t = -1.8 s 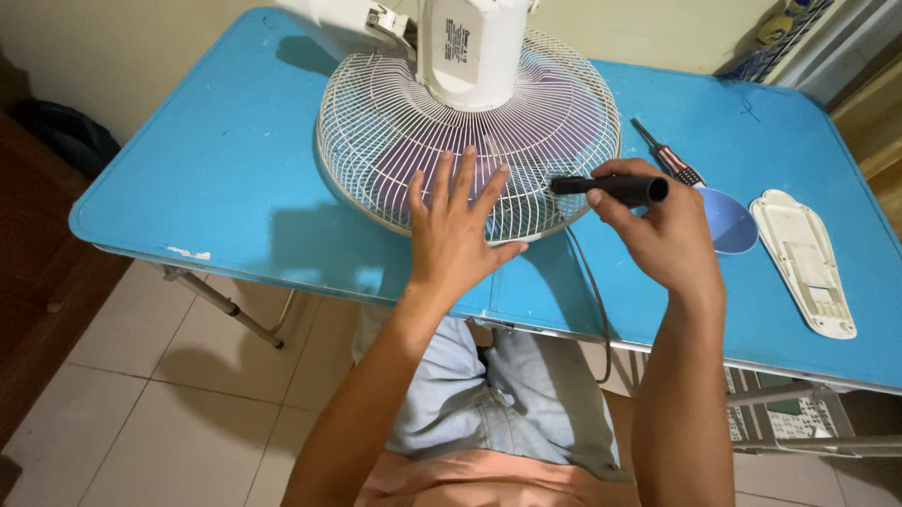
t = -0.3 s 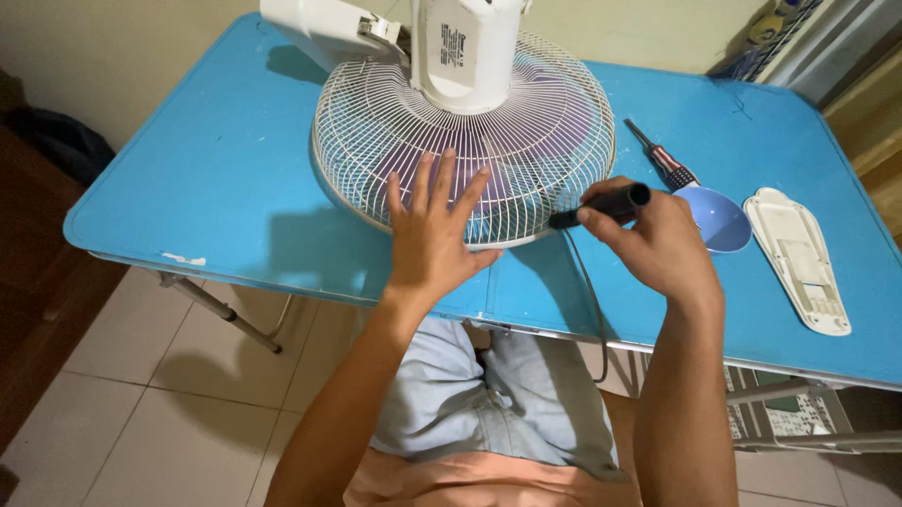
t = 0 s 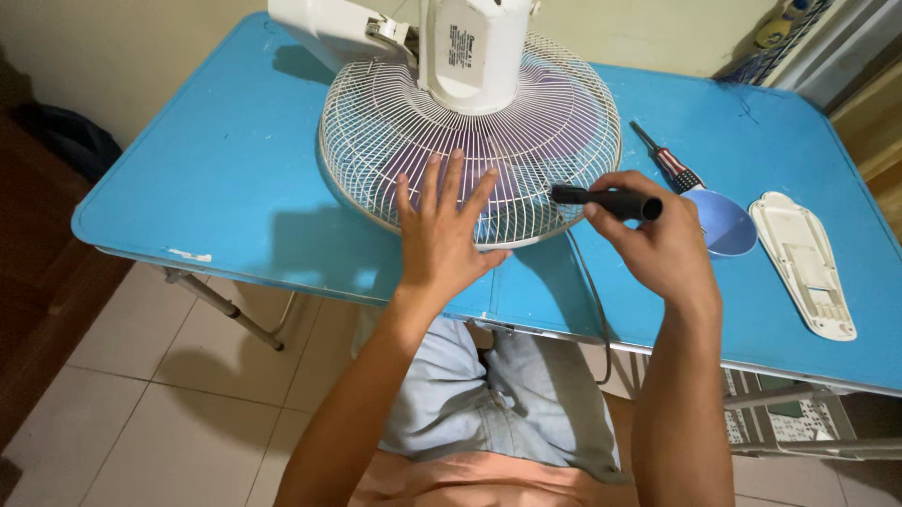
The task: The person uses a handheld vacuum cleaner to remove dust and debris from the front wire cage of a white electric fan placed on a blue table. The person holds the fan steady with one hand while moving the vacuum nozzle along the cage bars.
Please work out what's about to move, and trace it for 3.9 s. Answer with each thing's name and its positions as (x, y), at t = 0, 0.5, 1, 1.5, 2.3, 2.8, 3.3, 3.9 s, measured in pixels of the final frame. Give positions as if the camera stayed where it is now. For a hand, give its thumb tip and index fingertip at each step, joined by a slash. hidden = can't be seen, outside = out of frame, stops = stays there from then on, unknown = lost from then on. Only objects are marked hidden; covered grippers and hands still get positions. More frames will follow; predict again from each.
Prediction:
left hand: (506, 255)/(495, 169) (512, 252)/(501, 167) (517, 254)/(503, 168) (491, 255)/(483, 163) (508, 255)/(497, 165) (511, 255)/(498, 165) (520, 256)/(502, 168) (527, 256)/(506, 169)

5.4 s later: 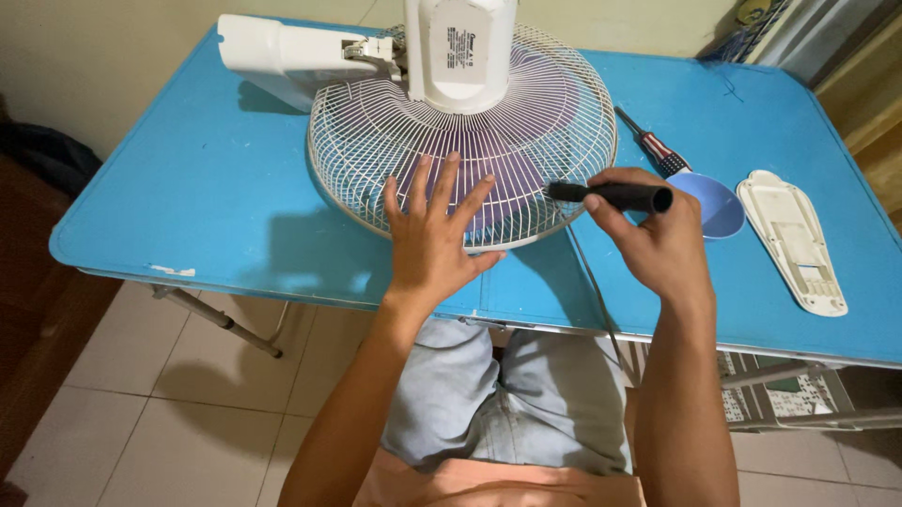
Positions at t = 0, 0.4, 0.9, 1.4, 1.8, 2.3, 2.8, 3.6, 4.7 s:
black vacuum brush nozzle: (610, 196) (613, 207) (608, 214) (611, 208) (608, 213) (608, 215) (610, 208) (613, 196) (615, 192)
left hand: (500, 258)/(492, 178) (500, 258)/(492, 178) (500, 256)/(492, 178) (512, 256)/(504, 177) (514, 258)/(503, 176) (488, 263)/(482, 177) (487, 258)/(474, 175) (494, 261)/(478, 178) (495, 262)/(481, 182)
right hand: (589, 202)/(598, 184) (593, 208)/(599, 193) (591, 222)/(596, 202) (591, 214)/(594, 198) (589, 222)/(592, 207) (589, 224)/(595, 204) (588, 215)/(595, 200) (592, 198)/(600, 186) (593, 200)/(602, 184)

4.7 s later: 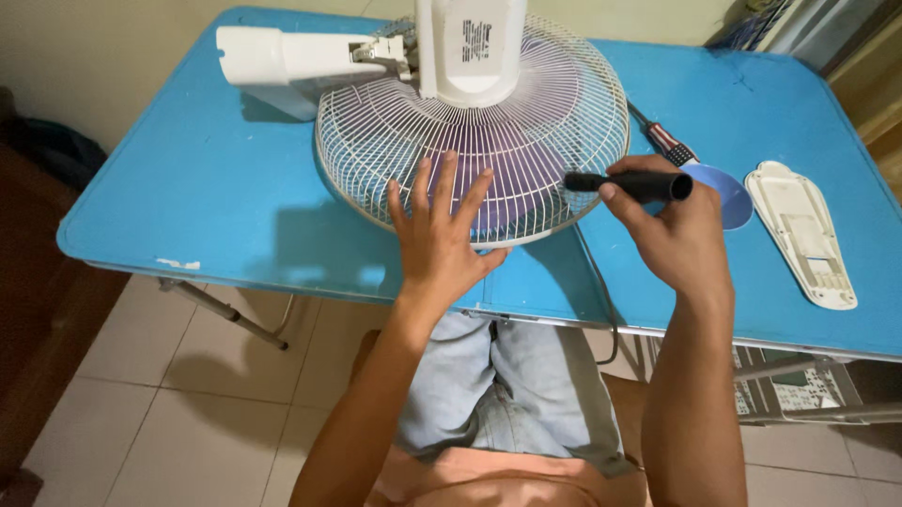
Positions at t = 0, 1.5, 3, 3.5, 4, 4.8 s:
black vacuum brush nozzle: (629, 184) (618, 209) (616, 202) (610, 212) (624, 197) (624, 206)
right hand: (605, 192)/(615, 176) (598, 216)/(603, 203) (591, 203)/(597, 192) (590, 216)/(594, 204) (599, 201)/(609, 185) (602, 212)/(608, 198)

